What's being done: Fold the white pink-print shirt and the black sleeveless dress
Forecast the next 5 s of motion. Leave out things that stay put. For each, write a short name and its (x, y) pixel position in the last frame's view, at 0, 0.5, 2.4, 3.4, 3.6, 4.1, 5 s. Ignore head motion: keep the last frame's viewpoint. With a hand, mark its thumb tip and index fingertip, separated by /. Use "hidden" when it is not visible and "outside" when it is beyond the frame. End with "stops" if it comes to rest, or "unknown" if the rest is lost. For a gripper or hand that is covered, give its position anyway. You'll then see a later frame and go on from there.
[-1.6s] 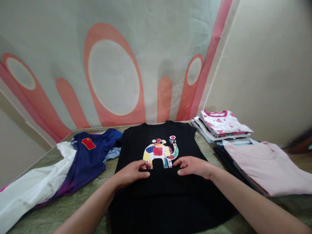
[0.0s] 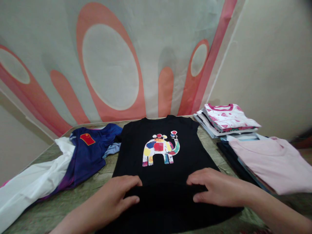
black T-shirt with elephant print: (162, 164) (162, 166) (158, 154) stops
left hand: (137, 198)/(141, 192) (103, 225)/(120, 205) (115, 162)/(117, 157) (200, 163)/(202, 158) (203, 160)/(201, 158) (197, 154)/(195, 154) (197, 153)/(195, 153)
right hand: (197, 200)/(189, 192) (222, 211)/(211, 200) (205, 150)/(204, 153) (204, 157)/(201, 157) (201, 153)/(200, 155) (203, 151)/(199, 154) (199, 153)/(196, 154)

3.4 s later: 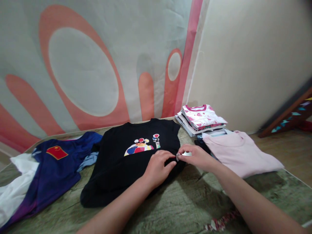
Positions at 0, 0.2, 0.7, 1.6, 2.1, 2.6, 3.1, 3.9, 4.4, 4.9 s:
black T-shirt with elephant print: (137, 159) (137, 158) (137, 159) (135, 158) (134, 158) (133, 159) (140, 159) (142, 161) (144, 171) (142, 175)
left hand: (176, 163)/(178, 159) (178, 161)/(178, 158) (172, 155)/(172, 156) (171, 155)/(171, 155) (169, 157)/(169, 151) (170, 156)/(169, 150) (98, 171)/(100, 166) (68, 201)/(71, 197) unknown
right hand: (179, 157)/(178, 157) (177, 154)/(177, 156) (177, 152)/(174, 155) (174, 155)/(172, 156) (174, 158)/(167, 157) (177, 152)/(174, 151) (176, 158)/(177, 156) (195, 170)/(193, 166) (221, 195)/(212, 186) (197, 187)/(189, 183)

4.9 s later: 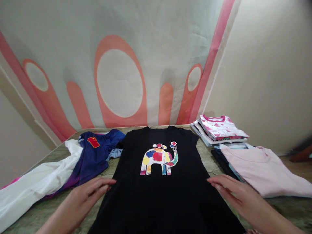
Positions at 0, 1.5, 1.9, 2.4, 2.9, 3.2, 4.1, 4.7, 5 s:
left hand: (110, 193)/(115, 188) (144, 138)/(142, 134) (144, 136)/(142, 132) (145, 137)/(142, 133) (147, 138)/(145, 134) (146, 132)/(147, 130) (150, 134)/(148, 130) (148, 134)/(142, 130) (147, 134)/(141, 130)
right hand: (217, 189)/(207, 186) (174, 136)/(175, 132) (167, 140)/(167, 134) (175, 138)/(174, 134) (170, 138)/(170, 134) (168, 131)/(166, 131) (163, 133)/(163, 130) (165, 132)/(169, 128) unknown

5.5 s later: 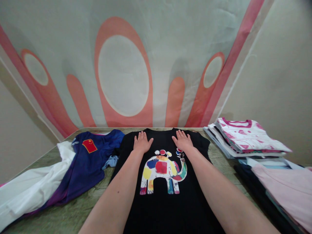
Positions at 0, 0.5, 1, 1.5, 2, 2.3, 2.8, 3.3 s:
black T-shirt with elephant print: (161, 187) (161, 187) (161, 187) (161, 187) (161, 187) (161, 187) (161, 187) (170, 187)
left hand: (152, 138)/(145, 133) (152, 139)/(144, 134) (152, 141)/(144, 135) (152, 141)/(145, 135) (151, 146)/(148, 138) (149, 148)/(146, 140) (149, 148)/(147, 139) (152, 152)/(148, 143)

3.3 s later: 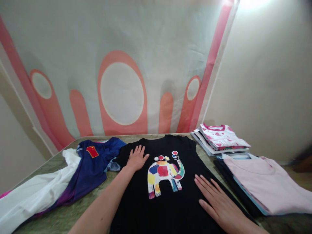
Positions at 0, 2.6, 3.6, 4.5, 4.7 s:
black T-shirt with elephant print: (165, 187) (168, 185) hidden (160, 179) (160, 180)
left hand: (148, 155)/(144, 148) (160, 171)/(163, 168) (141, 197)/(145, 186) (142, 158)/(138, 150) (143, 143)/(144, 140)
right hand: (201, 203)/(195, 181) (188, 147)/(184, 145) unknown

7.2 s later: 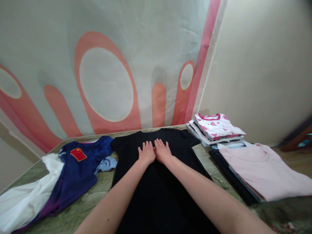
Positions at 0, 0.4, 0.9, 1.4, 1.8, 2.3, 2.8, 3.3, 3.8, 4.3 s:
left hand: (153, 146)/(150, 139) (151, 144)/(150, 138) (155, 166)/(154, 155) (107, 223)/(114, 200) (134, 158)/(135, 152) (142, 139)/(139, 135) (145, 136)/(144, 132) (148, 136)/(147, 130) (150, 135)/(149, 130) (164, 143)/(164, 137)
right hand: (155, 144)/(157, 138) (154, 143)/(156, 136) (159, 165)/(158, 155) (209, 214)/(198, 190) (167, 157)/(168, 147) (164, 137)/(166, 132) (162, 136)/(163, 131) (158, 134)/(161, 130) (163, 133)/(167, 129) (164, 136)/(166, 131)

